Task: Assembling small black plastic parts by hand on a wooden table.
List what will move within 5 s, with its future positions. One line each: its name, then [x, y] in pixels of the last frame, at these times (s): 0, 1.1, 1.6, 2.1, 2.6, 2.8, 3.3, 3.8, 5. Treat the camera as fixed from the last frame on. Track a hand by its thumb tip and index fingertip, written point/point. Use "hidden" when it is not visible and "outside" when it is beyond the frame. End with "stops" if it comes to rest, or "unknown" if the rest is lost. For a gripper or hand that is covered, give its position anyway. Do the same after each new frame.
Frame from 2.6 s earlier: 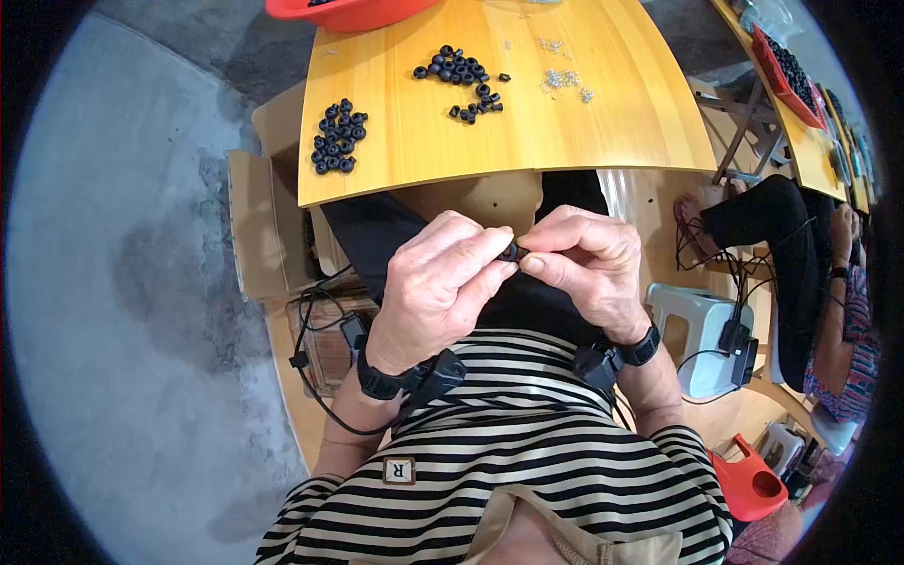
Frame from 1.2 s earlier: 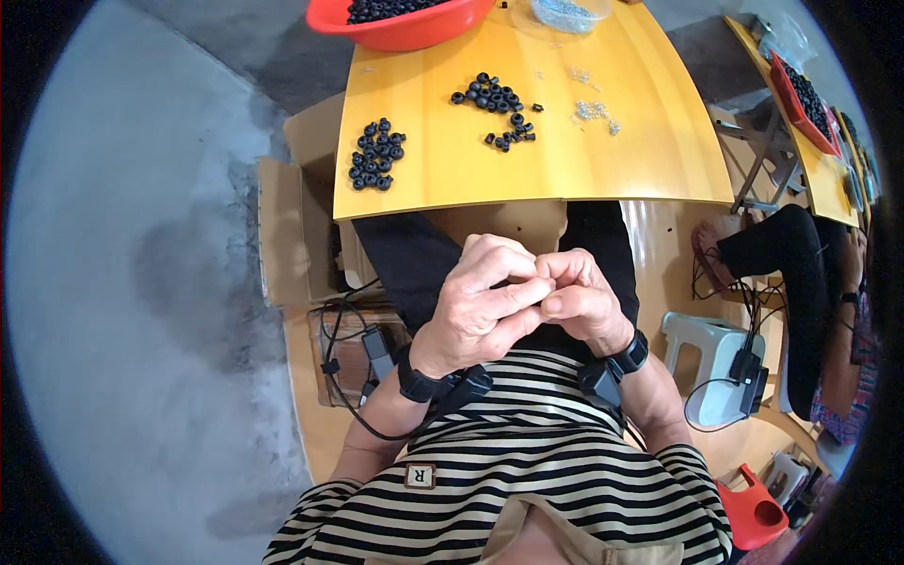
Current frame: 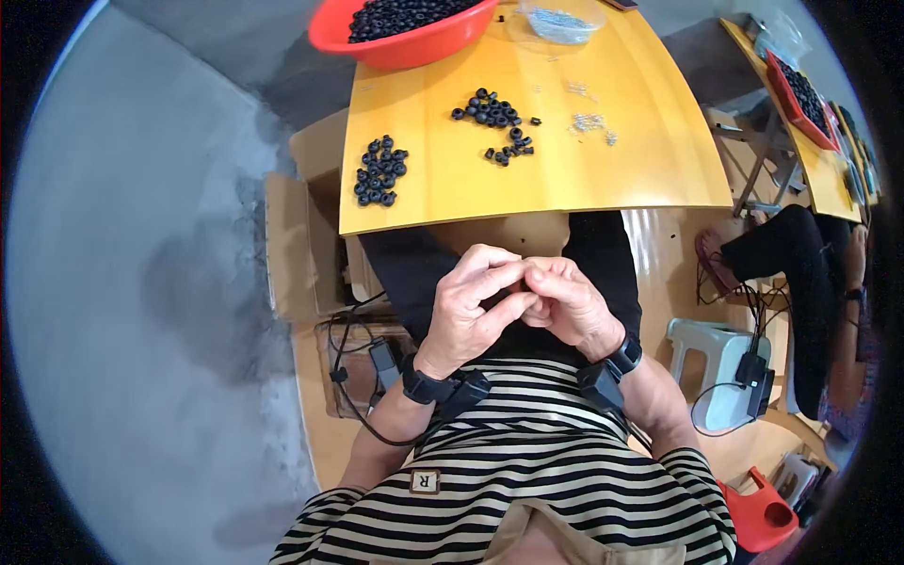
round black plastic shell: [516, 134] [516, 134] [516, 134] [522, 138] [528, 142] [534, 216] [520, 255] [513, 257] [508, 263]
left hand: [528, 295]/[528, 273] [381, 209]/[371, 209] [418, 212]/[408, 206] [482, 182]/[476, 177] [487, 195]/[482, 186] [503, 232]/[503, 213] [515, 273]/[515, 238] [512, 277]/[508, 240] [509, 281]/[507, 250]
right hand: [530, 268]/[530, 293] [543, 212]/[540, 231] [547, 155]/[551, 150] [506, 133]/[533, 134] [534, 141]/[535, 138] [537, 228]/[540, 204] [530, 270]/[533, 247] [527, 268]/[526, 250] [566, 159]/[568, 159]

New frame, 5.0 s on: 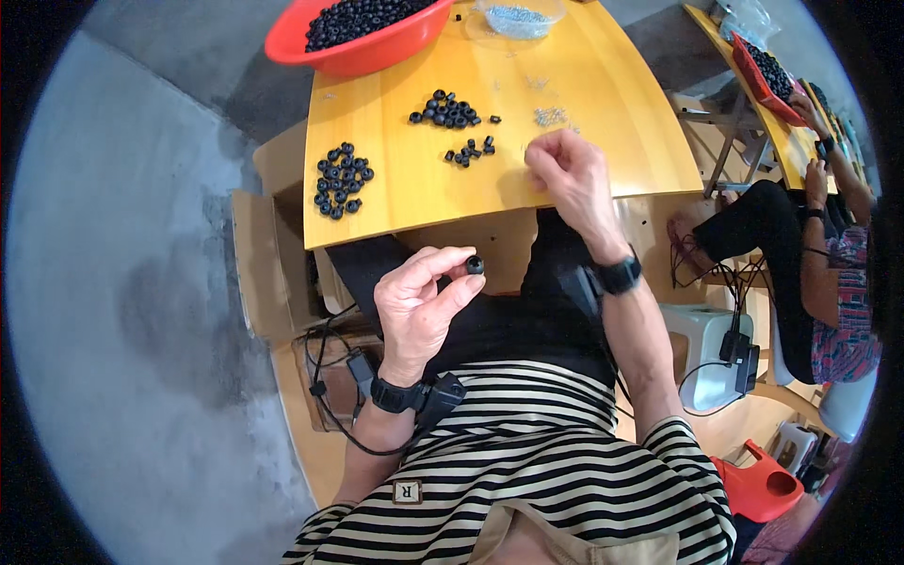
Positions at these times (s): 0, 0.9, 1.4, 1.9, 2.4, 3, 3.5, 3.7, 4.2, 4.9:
round black plastic shell: [475, 266] [492, 278] [497, 281] [484, 273] [472, 267] [472, 268] [502, 298] [504, 305] [503, 303] [499, 291]
small black cylindrical plunger: [489, 150] [489, 150] [489, 150] [489, 150] [489, 150] [489, 150] [526, 274] [524, 276] [521, 275] [519, 287]
tiny metal spring: hidden [498, 278] [501, 279] [487, 271] [474, 264] [475, 265] [504, 295] [506, 300] [507, 300] [503, 288]
left hand: [478, 283]/[472, 252] [492, 286]/[492, 261] [499, 296]/[493, 264] [491, 287]/[490, 261] [478, 284]/[469, 254] [477, 287]/[468, 257] [503, 316]/[503, 279] [505, 320]/[504, 284] [506, 319]/[505, 283] [502, 309]/[497, 276]
right hand: [529, 154]/[531, 154] [506, 284]/[507, 275] [514, 255]/[510, 264] [492, 268]/[492, 285] [489, 219]/[492, 225] [495, 150]/[498, 140] [534, 280]/[523, 258] [531, 285]/[524, 263] [529, 284]/[524, 264] [522, 295]/[519, 277]

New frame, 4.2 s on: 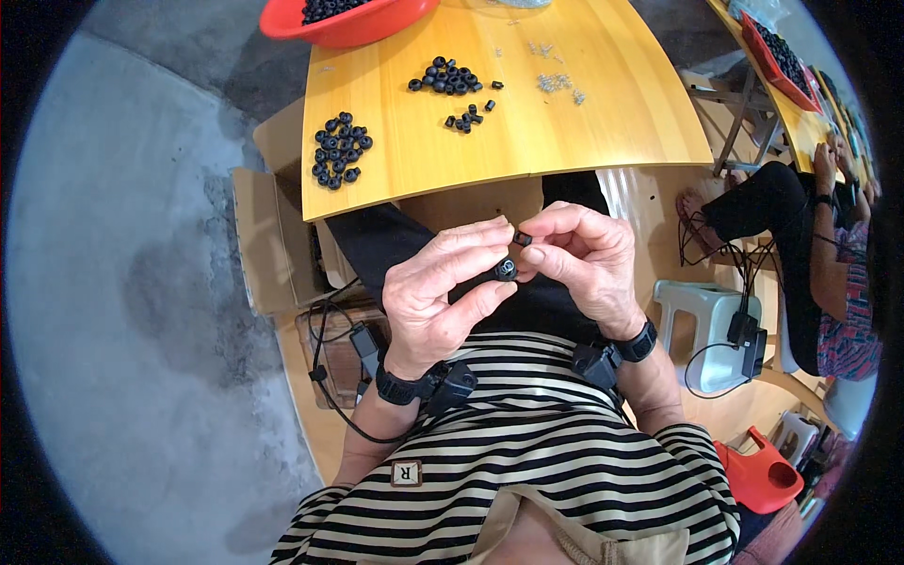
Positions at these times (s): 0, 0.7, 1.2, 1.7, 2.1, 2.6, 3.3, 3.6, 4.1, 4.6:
small black cylindrical plunger: [523, 239] [517, 251] [515, 253] [511, 255] [512, 257] [516, 252] [516, 255] [515, 257] [517, 265] hidden
left hand: [508, 287]/[506, 249] [504, 277]/[498, 241] [506, 276]/[499, 241] [503, 277]/[498, 239] [502, 275]/[498, 237] [504, 277]/[498, 239] [503, 275]/[498, 239] [504, 271]/[501, 240] [507, 280]/[510, 249] [524, 293]/[526, 256]
right hand: [532, 250]/[526, 229] [525, 262]/[521, 243] [522, 263]/[519, 244] [519, 267]/[514, 245] [520, 267]/[515, 245] [523, 266]/[521, 245] [521, 269]/[520, 248] [521, 267]/[521, 253] [524, 270]/[522, 250] [530, 281]/[511, 273]

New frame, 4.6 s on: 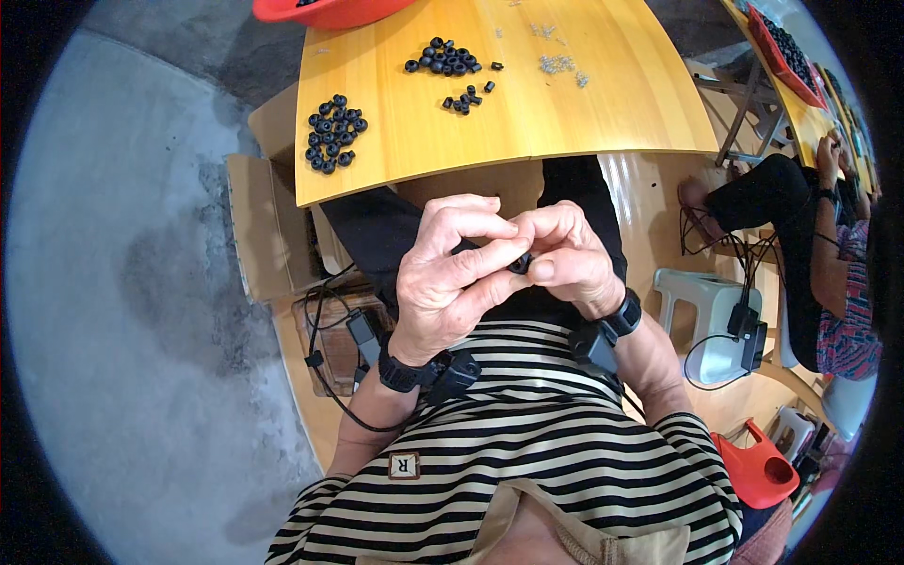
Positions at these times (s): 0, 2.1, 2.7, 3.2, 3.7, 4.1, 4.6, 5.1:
round black plastic shell: [518, 263] [320, 193] [323, 178] stops
round black plastic shell: [411, 66] [411, 66] [411, 66] [411, 66] [411, 66] [411, 66] [411, 66] [395, 75]
left hand: [525, 280]/[526, 241] [328, 191]/[313, 192] [328, 187]/[316, 183] [339, 183]/[324, 174] [456, 126]/[450, 110] [446, 89]/[435, 63] [447, 104]/[441, 80] [385, 87]/[382, 70]
right hand: [530, 268]/[511, 259] [531, 90]/[538, 109] [530, 90]/[541, 111] [529, 91]/[537, 109] [527, 92]/[533, 109] stops

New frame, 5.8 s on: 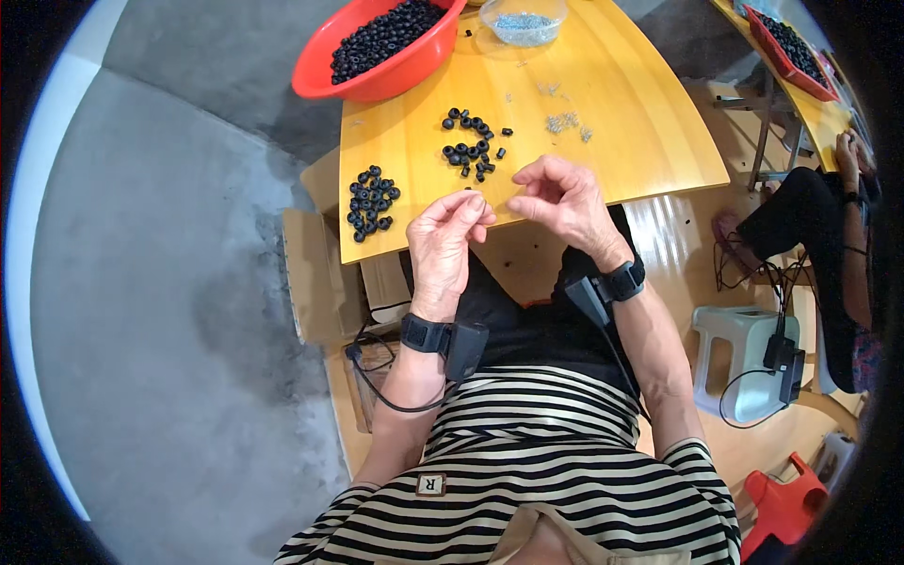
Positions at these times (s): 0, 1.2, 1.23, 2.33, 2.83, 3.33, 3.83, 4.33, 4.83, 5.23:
round black plastic shell: [468, 191] [494, 205] [493, 204] [485, 201] [495, 218] [490, 227] [492, 255] [497, 273] [480, 270] [450, 261]
tiny metal spring: hidden hidden hidden hidden [571, 152] [550, 151] [513, 253] [518, 271] [493, 262] [476, 256]
left hand: [472, 199]/[476, 190] [501, 217]/[493, 197] [499, 216]/[492, 197] [490, 208]/[488, 196] [503, 231]/[497, 210] [501, 238]/[494, 217] [509, 267]/[500, 241] [518, 287]/[509, 255] [509, 282]/[501, 254] [481, 269]/[470, 251]
right hand: [513, 198]/[521, 190] [516, 207]/[513, 199] [517, 205]/[515, 197] [583, 115]/[579, 110] [579, 154]/[577, 153] [554, 159]/[553, 156] [523, 257]/[524, 253] [523, 258]/[519, 261] [504, 259]/[512, 279] [487, 200]/[490, 192]

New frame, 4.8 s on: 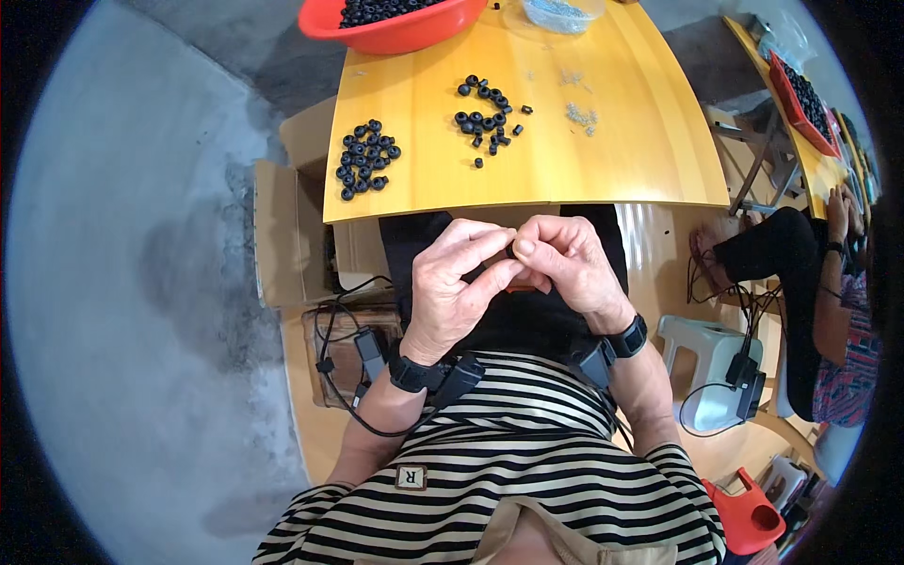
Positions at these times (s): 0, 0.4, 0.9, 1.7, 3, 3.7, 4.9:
round black plastic shell: [510, 250] [479, 236] [493, 251] [527, 287] [527, 277] [523, 278] [530, 289]
small black cylindrical plunger: [477, 162] [477, 162] [512, 183] [549, 254] [543, 277] [540, 279] [542, 289]
tiny metal spring: [502, 243] [482, 233] [496, 248] [529, 286] hidden hidden hidden
left hand: [515, 267]/[512, 235] [485, 249]/[476, 227] [497, 267]/[491, 239] [525, 307]/[530, 270] [523, 292]/[526, 260] [520, 294]/[522, 258] [527, 304]/[532, 272]
right hand: [518, 242]/[518, 264] [497, 177]/[500, 169] [512, 182]/[510, 180] [558, 264]/[554, 244] [540, 287]/[545, 269] [539, 289]/[543, 269] [547, 295]/[539, 275]

